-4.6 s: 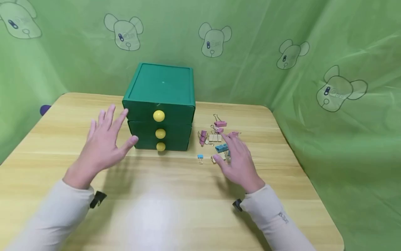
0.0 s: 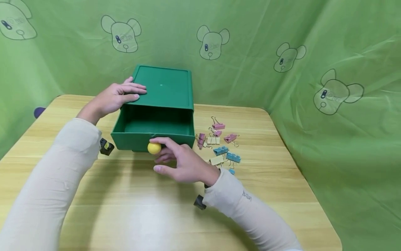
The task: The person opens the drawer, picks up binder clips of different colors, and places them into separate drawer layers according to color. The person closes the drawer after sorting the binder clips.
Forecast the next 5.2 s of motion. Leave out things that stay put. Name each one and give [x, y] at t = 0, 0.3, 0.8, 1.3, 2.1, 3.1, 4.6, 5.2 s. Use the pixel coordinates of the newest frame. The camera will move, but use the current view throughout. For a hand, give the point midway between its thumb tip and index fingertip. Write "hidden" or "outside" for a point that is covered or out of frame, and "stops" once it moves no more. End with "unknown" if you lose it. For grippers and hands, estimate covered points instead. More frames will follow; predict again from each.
right hand: [162, 154] [162, 155] [164, 153] [178, 149] [211, 129] [233, 127] [239, 143] [238, 141]

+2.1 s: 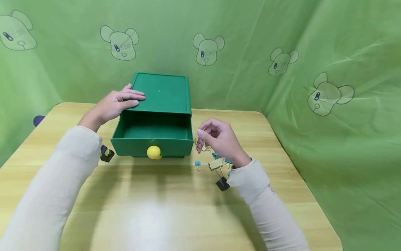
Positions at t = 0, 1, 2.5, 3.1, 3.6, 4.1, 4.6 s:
pink binder clip: hidden hidden [229, 143] [229, 142] [228, 140] [226, 138] [224, 136]
right hand: [209, 132] [230, 130] [237, 145] [236, 143] [236, 142] [234, 139] [233, 138]

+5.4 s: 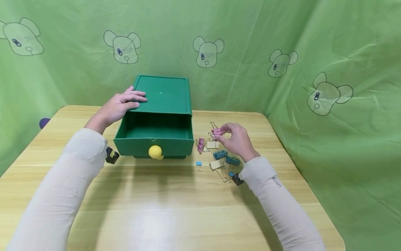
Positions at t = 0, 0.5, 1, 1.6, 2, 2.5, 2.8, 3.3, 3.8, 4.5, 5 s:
pink binder clip: [219, 132] [215, 126] [210, 122] [204, 119] [200, 117] [193, 117] [188, 117] [181, 118] [175, 119] [174, 133] [174, 133]
right hand: [228, 133] [223, 127] [220, 123] [214, 120] [210, 118] [203, 118] [199, 118] [192, 120] [185, 120] [185, 118] [196, 113]

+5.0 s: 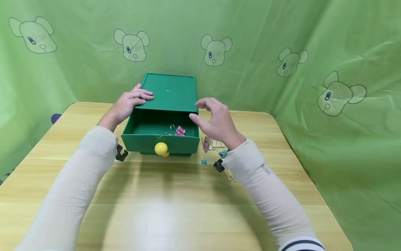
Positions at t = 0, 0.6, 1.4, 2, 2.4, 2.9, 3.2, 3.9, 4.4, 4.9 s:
right hand: [203, 111] [217, 112] [216, 127] [215, 134] [214, 137] [214, 139] [214, 139] [215, 138] [215, 136] [215, 134]

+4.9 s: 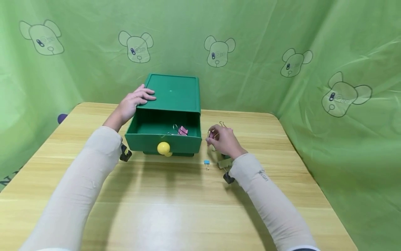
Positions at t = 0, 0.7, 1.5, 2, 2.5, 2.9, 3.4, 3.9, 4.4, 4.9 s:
pink binder clip: [212, 136] [213, 132] [213, 128] [213, 126] [212, 124] [212, 123] [212, 121] [212, 118] [209, 115] [203, 113]
right hand: [218, 135] [220, 132] [219, 126] [219, 125] [219, 122] [218, 121] [218, 119] [218, 116] [216, 113] [209, 111]

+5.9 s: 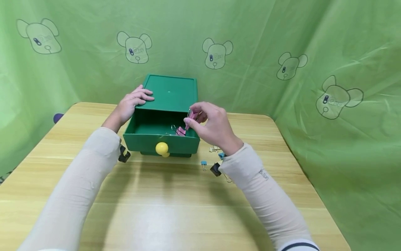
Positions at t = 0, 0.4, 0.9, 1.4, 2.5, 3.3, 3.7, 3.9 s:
pink binder clip: [192, 118] [189, 119] [190, 134] stops
right hand: [198, 116] [195, 118] [195, 119] [203, 117] [222, 119] [231, 133] [230, 137] [232, 140]

